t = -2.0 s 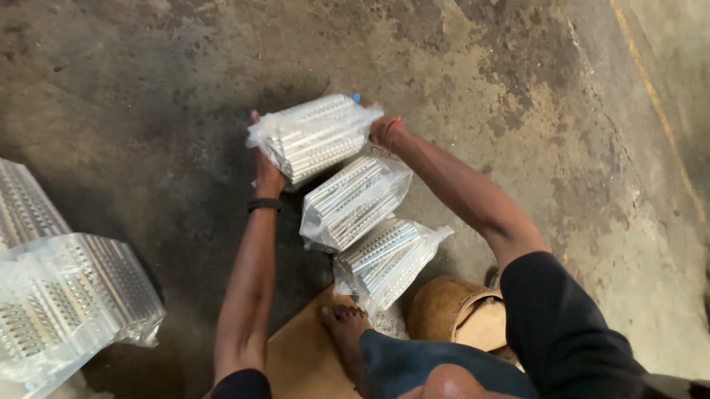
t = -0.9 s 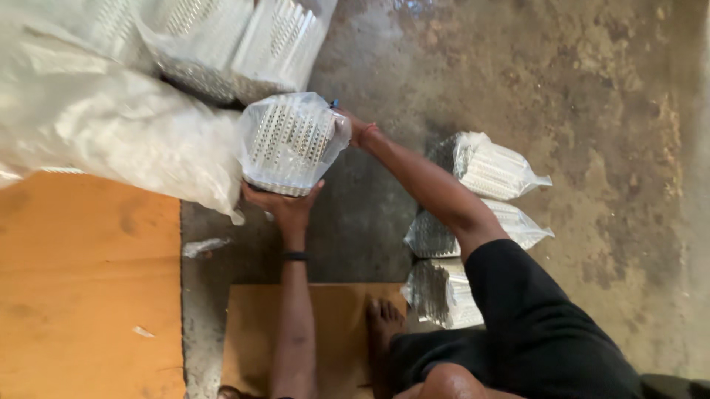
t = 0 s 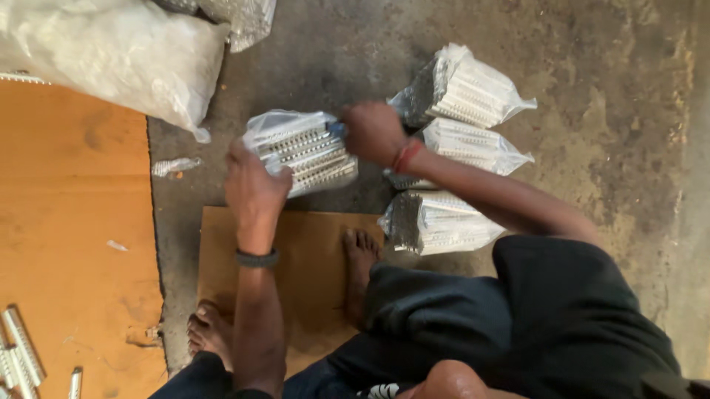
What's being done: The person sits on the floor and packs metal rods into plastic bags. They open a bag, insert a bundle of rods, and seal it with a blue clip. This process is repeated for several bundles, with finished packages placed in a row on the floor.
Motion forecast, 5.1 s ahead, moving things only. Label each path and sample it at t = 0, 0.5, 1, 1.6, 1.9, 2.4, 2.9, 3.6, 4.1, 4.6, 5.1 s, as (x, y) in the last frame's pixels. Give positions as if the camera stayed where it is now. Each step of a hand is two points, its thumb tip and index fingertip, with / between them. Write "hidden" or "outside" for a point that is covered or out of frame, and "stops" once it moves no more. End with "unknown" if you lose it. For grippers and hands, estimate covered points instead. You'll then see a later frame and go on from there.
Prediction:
plastic bag of metal rods: (302, 153) (298, 152) (281, 145) (289, 143) (289, 145) (283, 142) (286, 138) (284, 137) (277, 133) (280, 141) (288, 144)
small blue and metal stapler: (336, 130) (350, 112) (346, 109) (339, 107) (345, 118) hidden hidden (349, 145) stops
left hand: (281, 167)/(233, 140) (237, 161)/(245, 153) (218, 157)/(225, 148) (210, 140)/(232, 108) (230, 174)/(219, 119) (214, 156)/(219, 105) (215, 134)/(237, 98) (223, 143)/(238, 150) (250, 164)/(224, 119) (246, 152)/(245, 154) (264, 163)/(250, 139)
right hand: (348, 134)/(340, 117) (352, 121)/(362, 123) (345, 117)/(354, 117) (319, 99)/(307, 106) (341, 117)/(337, 119) (331, 92)/(301, 86) (331, 90)/(293, 89) (340, 119)/(344, 119) (333, 138)/(328, 103) (330, 129)/(326, 121) (331, 133)/(329, 115)

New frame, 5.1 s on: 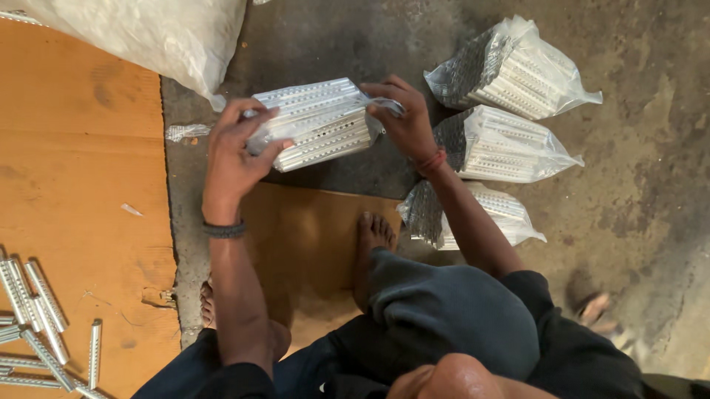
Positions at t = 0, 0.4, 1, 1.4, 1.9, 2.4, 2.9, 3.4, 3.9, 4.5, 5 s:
plastic bag of metal rods: (313, 122) (316, 123) (318, 120) (322, 113) (322, 115) (319, 115) (326, 117) (324, 115) (324, 122) (323, 117) (326, 113)
left hand: (284, 142)/(271, 114) (280, 135)/(277, 133) (296, 140)/(284, 140) (300, 122)/(288, 115) (318, 114)/(308, 109) (310, 134)/(307, 127) (310, 137)/(307, 125) (349, 139)/(343, 112) (343, 128)/(346, 126) (355, 114)/(351, 114) (355, 104)/(348, 105)
right hand: (361, 111)/(361, 90) (366, 114)/(362, 106) (379, 116)/(369, 103) (377, 104)/(371, 91) (366, 104)/(370, 96) (373, 119)/(363, 108) (383, 119)/(372, 106) (367, 106)/(371, 98) (379, 127)/(371, 118) (372, 117)/(370, 105) (389, 109)/(389, 80)

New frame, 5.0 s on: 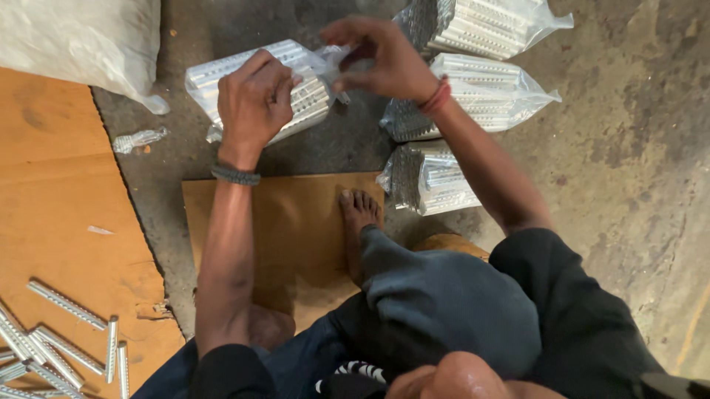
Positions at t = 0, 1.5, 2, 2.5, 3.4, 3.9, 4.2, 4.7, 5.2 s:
plastic bag of metal rods: (264, 92) (264, 91) (278, 116) (262, 71) (258, 93) (253, 84) (241, 69) (248, 86) (225, 83)
left hand: (294, 76)/(287, 79) (217, 92)/(220, 91) (280, 124)/(254, 88) (219, 37)/(212, 25) (224, 46)/(210, 49) (234, 62)/(223, 58) (215, 39)/(214, 45) (275, 112)/(271, 108) (292, 136)/(285, 132)
right hand: (333, 75)/(324, 42) (336, 67)/(327, 44) (313, 74)/(310, 56) outside (269, 51)/(261, 22) (281, 30)/(284, 27) outside (277, 24)/outside (254, 89)/(189, 13)

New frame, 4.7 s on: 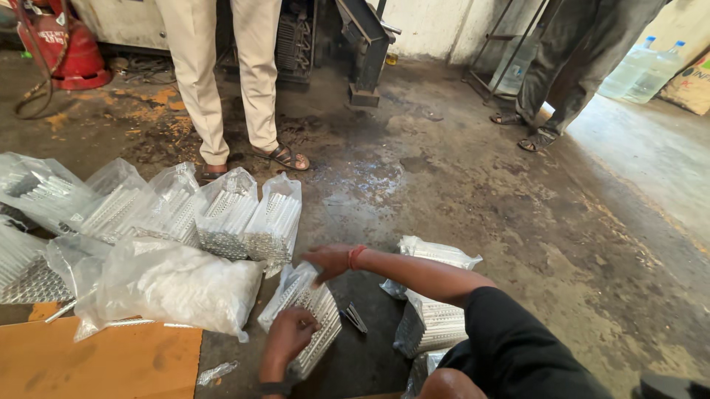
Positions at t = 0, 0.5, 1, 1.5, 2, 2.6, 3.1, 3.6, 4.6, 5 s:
plastic bag of metal rods: (302, 316) (292, 310) (326, 329) (327, 329) (322, 328) (320, 335) (322, 328) (322, 326) (322, 319) (312, 310)
left hand: (316, 327)/(314, 325) (327, 338)/(322, 336) (348, 340)/(342, 340) (356, 319)/(343, 310) (343, 312)/(339, 311) (340, 308)/(338, 307) (320, 362)/(315, 354) (296, 345)/(294, 346) (332, 319)/(332, 316) (315, 310)/(316, 307)
right hand: (320, 284)/(301, 261) (307, 309)/(286, 274) (363, 281)/(358, 284) (354, 283)/(350, 286) (351, 301)/(345, 300) (348, 295)/(344, 296) (347, 294)/(341, 292) (355, 296)/(348, 294) (358, 298)/(351, 294) (355, 297)/(345, 293)

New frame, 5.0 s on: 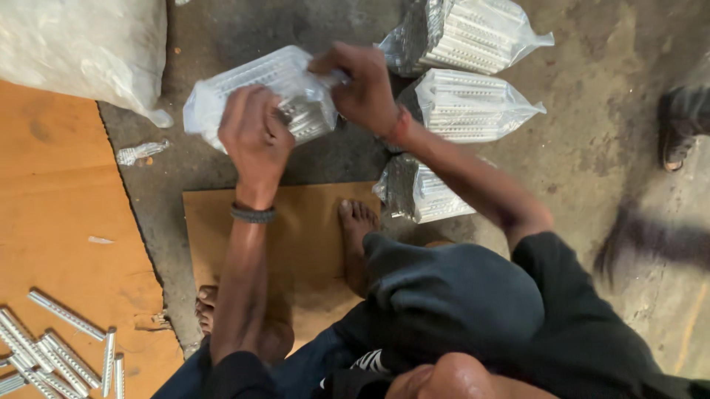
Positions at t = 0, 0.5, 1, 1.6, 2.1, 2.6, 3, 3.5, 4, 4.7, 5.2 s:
plastic bag of metal rods: (266, 100) (285, 108) (269, 116) (274, 120) (272, 114) (271, 113) stops
small blue and metal stapler: (339, 97) (339, 97) (339, 97) (339, 97) hidden hidden hidden hidden hidden hidden (342, 77)
left hand: (272, 101)/(273, 97) (191, 98)/(183, 62) (187, 127)/(200, 78) (199, 126)/(230, 97) (266, 178)/(216, 90) (305, 133)/(289, 110) (318, 101)/(309, 100) (316, 107)/(319, 94) (314, 106)/(316, 101) stops
right hand: (340, 78)/(324, 72) (359, 52)/(319, 35) (318, 63)/(284, 50) (326, 75)/(296, 56) (316, 102)/(310, 94) (329, 101)/(318, 91) (321, 107)/(319, 89) (339, 107)/(334, 101) (334, 108)/(327, 91) (334, 100)/(331, 99) (322, 84)/(336, 62)

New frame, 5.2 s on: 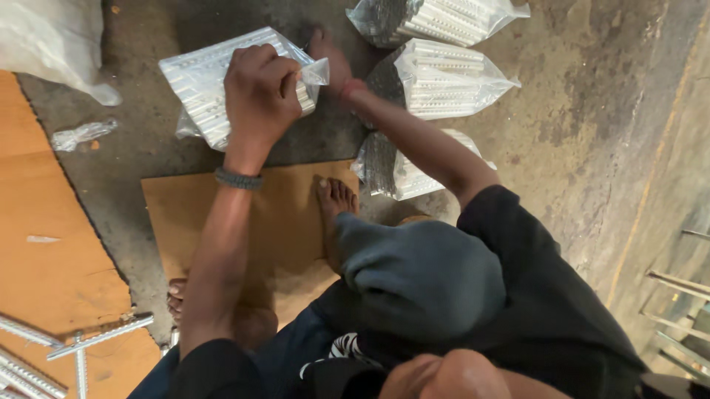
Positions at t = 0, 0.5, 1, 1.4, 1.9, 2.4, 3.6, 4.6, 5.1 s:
plastic bag of metal rods: (238, 85) (234, 92) (225, 96) (222, 96) (218, 99) (223, 97) (229, 94) (229, 96) (235, 95)
small blue and metal stapler: (314, 44) (351, 47) (325, 73) (308, 65) (308, 63) (326, 17) (317, 53) (315, 51) (319, 61)
left hand: (297, 75)/(294, 73) (295, 72)/(294, 72) (293, 73)/(294, 72) (293, 81)/(293, 76) (296, 79)/(291, 79) (292, 71)/(293, 73) (275, 108)/(259, 87) (263, 91)/(258, 85) (248, 66)/(255, 67)
right hand: (292, 52)/(306, 27) (334, 73)/(338, 23) (331, 94)/(302, 28) (316, 83)/(297, 31) (314, 75)/(307, 44) (315, 74)/(312, 24) (308, 75)/(313, 54) (308, 74)/(305, 44) (305, 76)/(301, 48)

